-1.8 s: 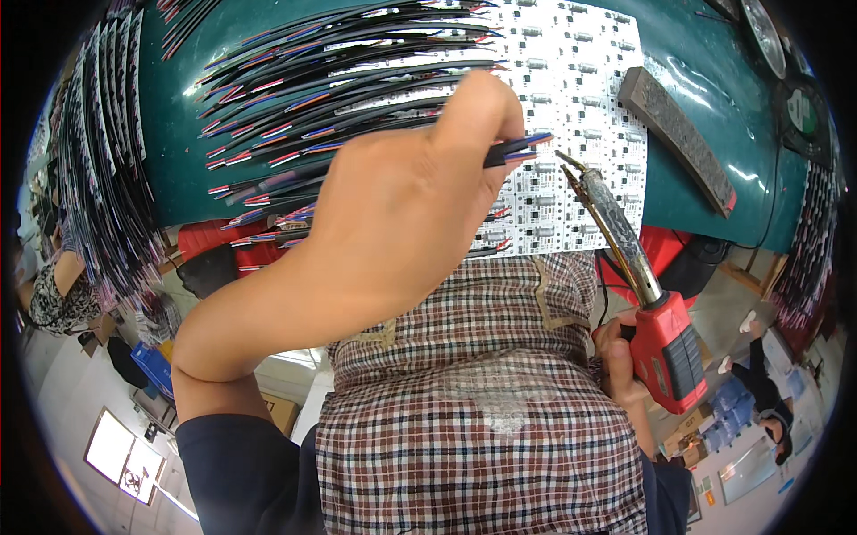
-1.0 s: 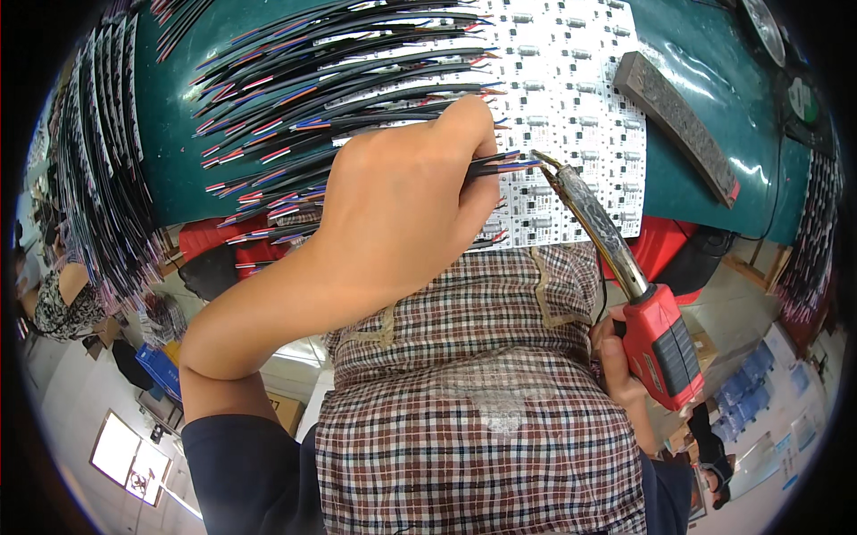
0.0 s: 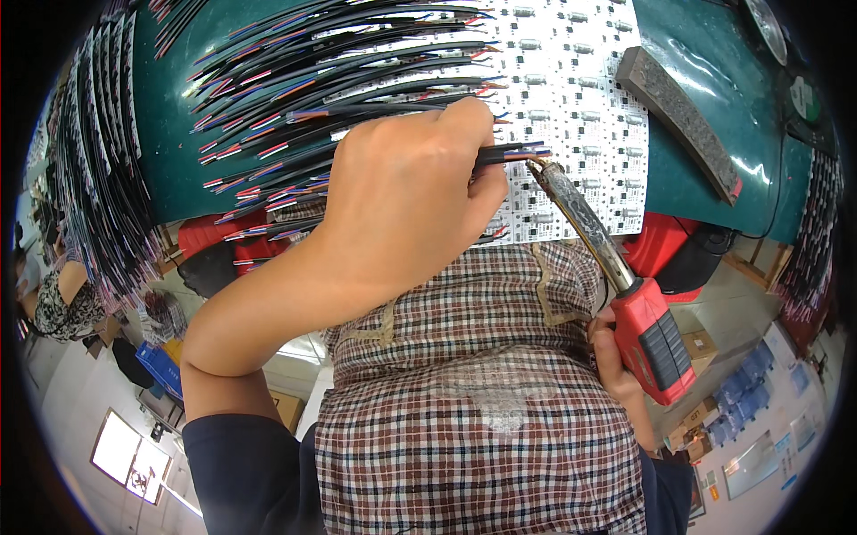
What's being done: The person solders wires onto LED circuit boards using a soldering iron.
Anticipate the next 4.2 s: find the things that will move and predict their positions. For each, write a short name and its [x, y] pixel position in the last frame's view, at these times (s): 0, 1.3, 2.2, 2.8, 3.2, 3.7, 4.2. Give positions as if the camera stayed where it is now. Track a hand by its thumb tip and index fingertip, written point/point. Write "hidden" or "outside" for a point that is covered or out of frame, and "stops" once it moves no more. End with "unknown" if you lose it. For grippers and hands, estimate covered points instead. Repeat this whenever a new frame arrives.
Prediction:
red soldering gun: [636, 297] [690, 303] [654, 302] [633, 282] [639, 289] [630, 290] [627, 297]
bunch of black wires with blue and orange tips: [490, 155] [272, 124] [483, 168] [492, 149] [503, 145] [515, 148] [520, 147]
right hand: [581, 335]/[597, 312] [630, 330]/[644, 292] [599, 336]/[601, 324] [579, 328]/[592, 306] [584, 330]/[600, 304] [583, 329]/[597, 307] [590, 325]/[609, 309]

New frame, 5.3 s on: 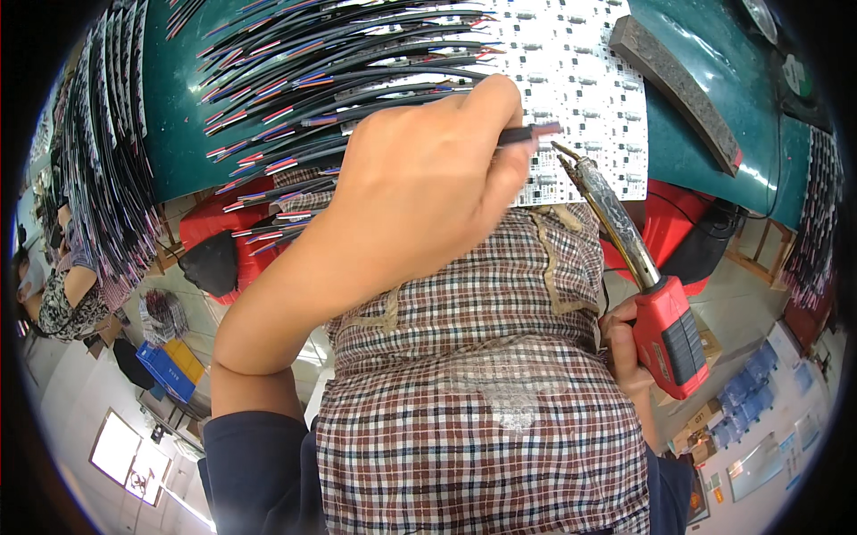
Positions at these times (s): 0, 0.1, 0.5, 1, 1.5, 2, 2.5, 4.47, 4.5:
red soldering gun: [656, 294] [662, 298] [640, 308] [627, 299] [633, 303] [639, 314] [693, 304] [747, 209] [746, 209]
bunch of black wires with blue and orange tips: [512, 135] [514, 119] [497, 188] [500, 182] [499, 169] [522, 176] [570, 72] hidden hidden
left hand: [516, 151]/[500, 133] [508, 137]/[491, 126] [496, 191]/[490, 174] [498, 184]/[484, 181] [499, 177]/[485, 170] [503, 185]/[488, 175] [496, 93]/[506, 71] [508, 12]/outside [510, 16]/outside
right hand: [600, 330]/[608, 312] [605, 332]/[610, 313] [591, 345]/[606, 321] [580, 335]/[596, 312] [582, 341]/[599, 318] [588, 338]/[604, 319] [640, 326]/[646, 320] [694, 265]/[694, 258] [693, 264]/[693, 253]

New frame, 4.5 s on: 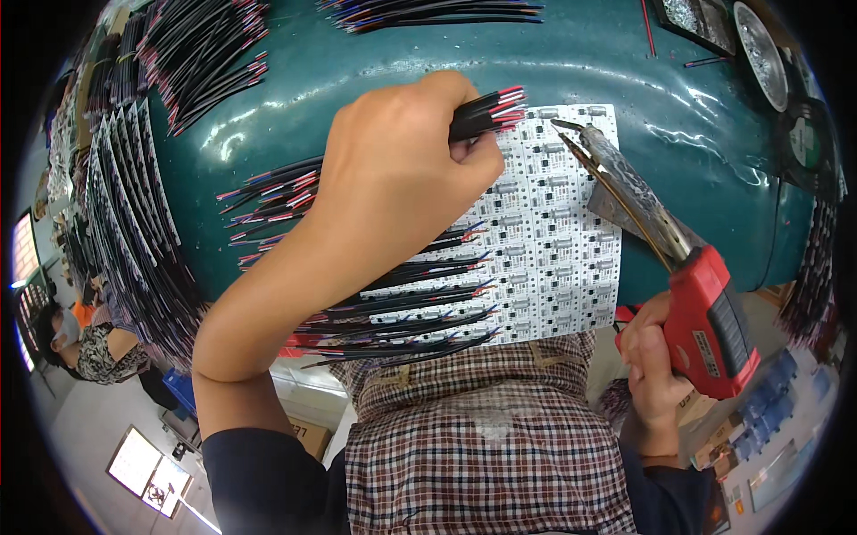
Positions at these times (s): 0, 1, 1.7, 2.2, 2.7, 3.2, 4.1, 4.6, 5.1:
red soldering gun: [696, 274] [661, 266] [666, 274] [659, 282] [659, 288] [669, 298] [659, 308] [649, 298] [662, 302]
bunch of black wires with red and white tips: [469, 118] [485, 150] [490, 150] [493, 142] [480, 127] [493, 137] [484, 195] [485, 178] [489, 179]
left hand: [479, 141]/[466, 118] [493, 160]/[476, 143] [488, 164]/[471, 146] [492, 158]/[472, 142] [493, 156]/[467, 139] [493, 160]/[466, 144] [496, 193]/[482, 183] [497, 190]/[476, 177] [495, 191]/[471, 178]
right hand: [639, 326]/[643, 315] [605, 328]/[618, 307] [612, 335]/[635, 297] [612, 335]/[631, 309] [607, 339]/[624, 311] [614, 345]/[626, 341] [606, 351]/[619, 335] [600, 344]/[621, 309] [600, 350]/[617, 323]

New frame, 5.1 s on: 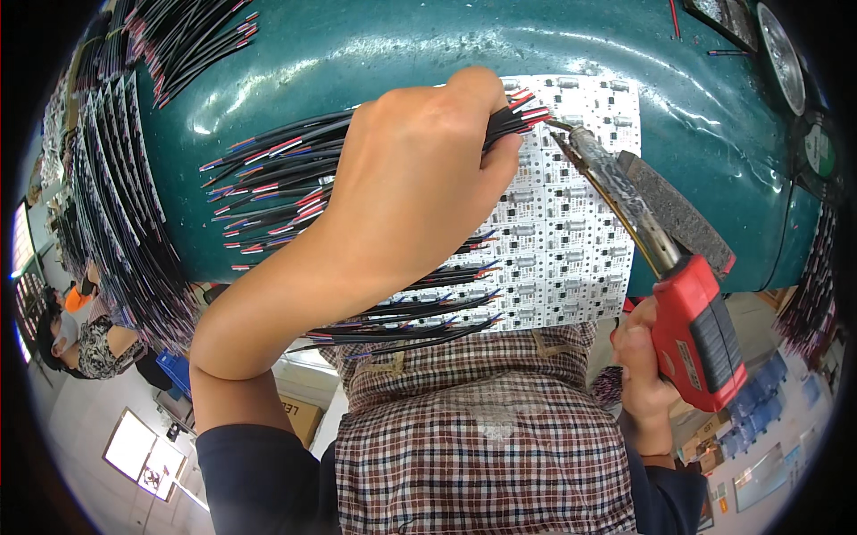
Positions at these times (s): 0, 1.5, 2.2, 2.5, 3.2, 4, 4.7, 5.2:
red soldering gun: [684, 281] [666, 287] [692, 292] [687, 296] [659, 288] [664, 294] [663, 300] [654, 303]
bunch of black wires with red and white tips: [498, 124] [509, 106] [481, 65] [494, 152] [499, 161] [490, 140] [495, 140] [510, 138]
left hand: [504, 140]/[477, 122] [503, 135]/[484, 114] [489, 95]/[479, 83] [491, 160]/[491, 142] [492, 171]/[487, 145] [509, 162]/[495, 129] [506, 163]/[493, 128] [507, 160]/[488, 136]
right hand: [616, 331]/[634, 302] [617, 330]/[625, 321] [636, 333]/[637, 335] [636, 335]/[641, 333] [612, 334]/[631, 297] [619, 336]/[632, 308] [624, 340]/[624, 326] [598, 348]/[610, 327]

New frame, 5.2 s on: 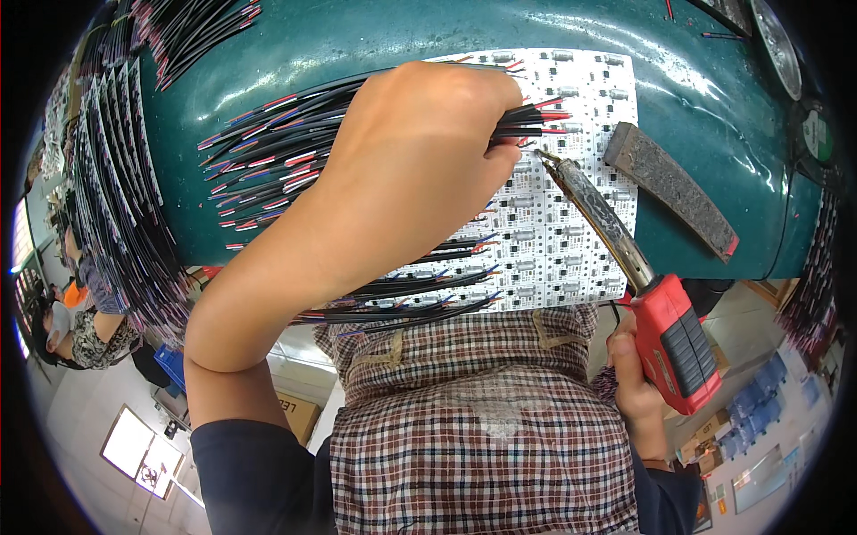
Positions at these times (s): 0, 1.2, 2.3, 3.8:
red soldering gun: [657, 297] [664, 305] [653, 303] [676, 311]
bunch of black wires with red and white tips: [512, 123] [499, 168] [500, 159] [503, 135]
left hand: [508, 146]/[489, 121] [507, 171]/[490, 159] [510, 171]/[491, 151] [518, 156]/[495, 134]
right hand: [601, 344]/[613, 323] [615, 347]/[625, 323] [598, 346]/[610, 326] [623, 343]/[625, 342]

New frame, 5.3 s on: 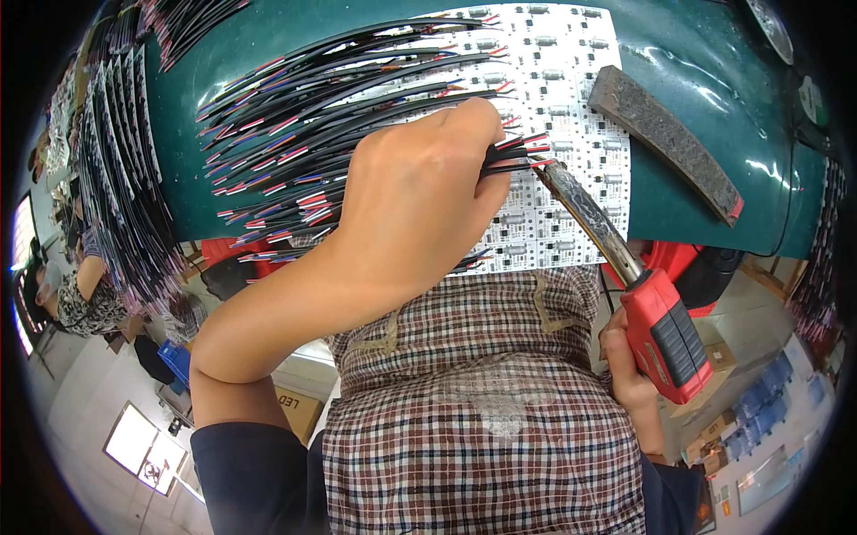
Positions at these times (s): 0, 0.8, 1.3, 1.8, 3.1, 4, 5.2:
red soldering gun: [645, 292] [650, 297] [654, 305] [671, 307] [653, 299] [653, 302] [666, 308]
bunch of black wires with red and white tips: [497, 158] [499, 150] [497, 139] [499, 139] [491, 179] [496, 151] [507, 143]
left hand: [497, 166]/[479, 152] [500, 161]/[482, 146] [506, 162]/[493, 134] [503, 152]/[491, 127] [495, 191]/[484, 167] [504, 173]/[485, 152] [510, 170]/[489, 144]
right hand: [591, 340]/[604, 318] [596, 343]/[610, 319] [594, 348]/[610, 325] [611, 348]/[618, 326] [595, 344]/[605, 325] [595, 349]/[609, 327] [602, 350]/[612, 330]

